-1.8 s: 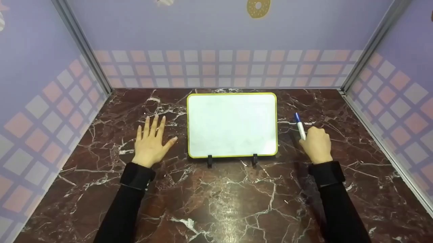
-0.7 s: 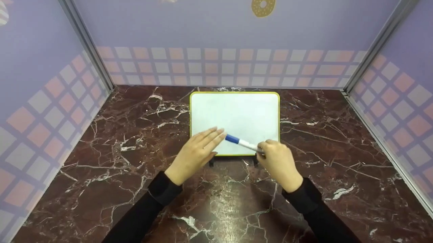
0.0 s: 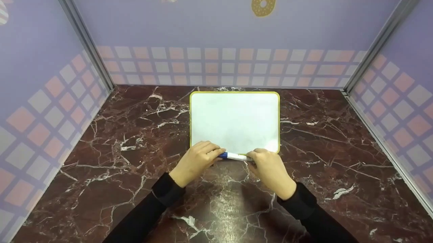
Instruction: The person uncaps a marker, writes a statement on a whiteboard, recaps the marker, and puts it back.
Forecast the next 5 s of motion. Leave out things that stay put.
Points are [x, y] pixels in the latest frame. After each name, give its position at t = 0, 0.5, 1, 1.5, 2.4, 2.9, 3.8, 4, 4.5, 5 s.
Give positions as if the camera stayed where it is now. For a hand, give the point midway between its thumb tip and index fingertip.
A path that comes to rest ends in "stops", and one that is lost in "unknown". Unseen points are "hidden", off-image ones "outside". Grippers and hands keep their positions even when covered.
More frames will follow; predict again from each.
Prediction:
white marker with blue end: [243, 158] [247, 149] [253, 142] [253, 143] [252, 144] [242, 151] [238, 146] [239, 147] [243, 152] [253, 138]
blue marker cap: [223, 155] [211, 140] [163, 126] [157, 140] [156, 145] stops
left hand: [222, 152] [209, 139] [164, 123] [154, 139] [163, 122] [224, 147] [225, 149] [227, 150] [230, 153] [194, 117]
right hand: [247, 158] [253, 149] [259, 145] [260, 146] [259, 146] [250, 151] [244, 138] [240, 144] [234, 150] [246, 134]

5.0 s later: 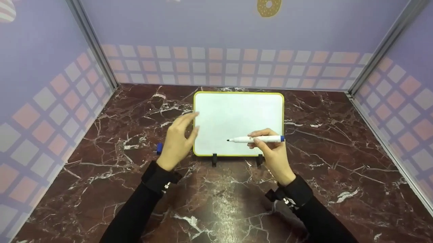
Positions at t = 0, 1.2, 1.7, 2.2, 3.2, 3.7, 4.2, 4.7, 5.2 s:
white marker with blue end: [257, 139] [223, 126] [220, 127] [221, 131] [224, 127] [225, 129] [229, 129] stops
left hand: [197, 118] [192, 130] stops
right hand: [250, 135] [214, 119] [210, 122] [212, 127] [215, 121] [216, 125] [221, 124] stops

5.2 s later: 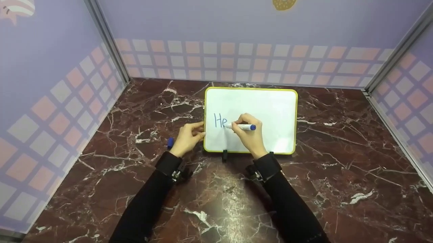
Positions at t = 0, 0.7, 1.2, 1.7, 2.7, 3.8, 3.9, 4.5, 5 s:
white marker with blue end: [240, 126] [246, 120] [246, 124] [252, 121] [257, 123] [257, 122] [258, 121] [275, 121] [271, 121]
right hand: [233, 123] [237, 114] [238, 119] [243, 115] [249, 119] [250, 117] [252, 116] [267, 116] [263, 116]

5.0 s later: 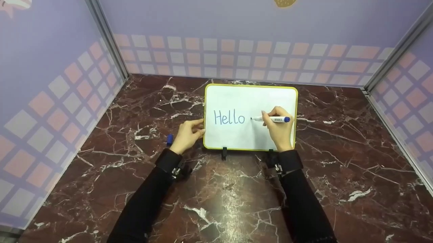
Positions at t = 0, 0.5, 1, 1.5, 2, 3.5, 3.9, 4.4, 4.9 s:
white marker with blue end: [271, 119] [275, 118] [277, 119] [283, 118] [283, 119] [290, 118] [294, 117] stops
right hand: [263, 114] [267, 112] [271, 114] [277, 111] [279, 113] [286, 114] [290, 110] [290, 109] [291, 113]

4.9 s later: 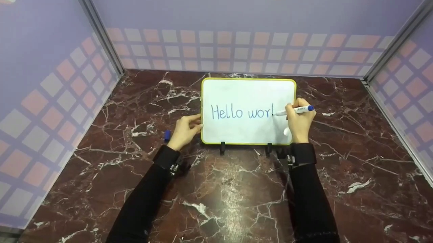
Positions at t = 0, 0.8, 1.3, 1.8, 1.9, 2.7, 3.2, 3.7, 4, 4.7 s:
white marker with blue end: [294, 111] [301, 110] [302, 111] [303, 109] [303, 110] [310, 109] [309, 111] [310, 112] [309, 112] [344, 105]
left hand: [200, 117] [200, 117] [200, 117] [200, 117] [200, 117] [200, 117] [200, 117] [200, 117] [200, 117] [174, 122]
right hand: [289, 106] [297, 105] [298, 106] [298, 103] [299, 104] [305, 102] [305, 105] [307, 107] [306, 107] [338, 97]

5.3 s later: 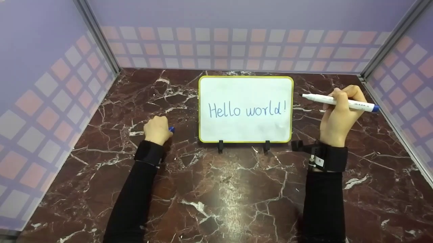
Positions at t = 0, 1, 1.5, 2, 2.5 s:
white marker with blue end: [340, 102] [258, 116] [255, 119] [250, 116] [239, 109]
blue marker cap: [171, 130] [222, 124] [224, 122] [221, 118] [214, 112]
left hand: [166, 127] [215, 122] [219, 119] [216, 115] [207, 109]
right hand: [334, 94] [252, 110] [247, 114] [247, 101] [233, 106]

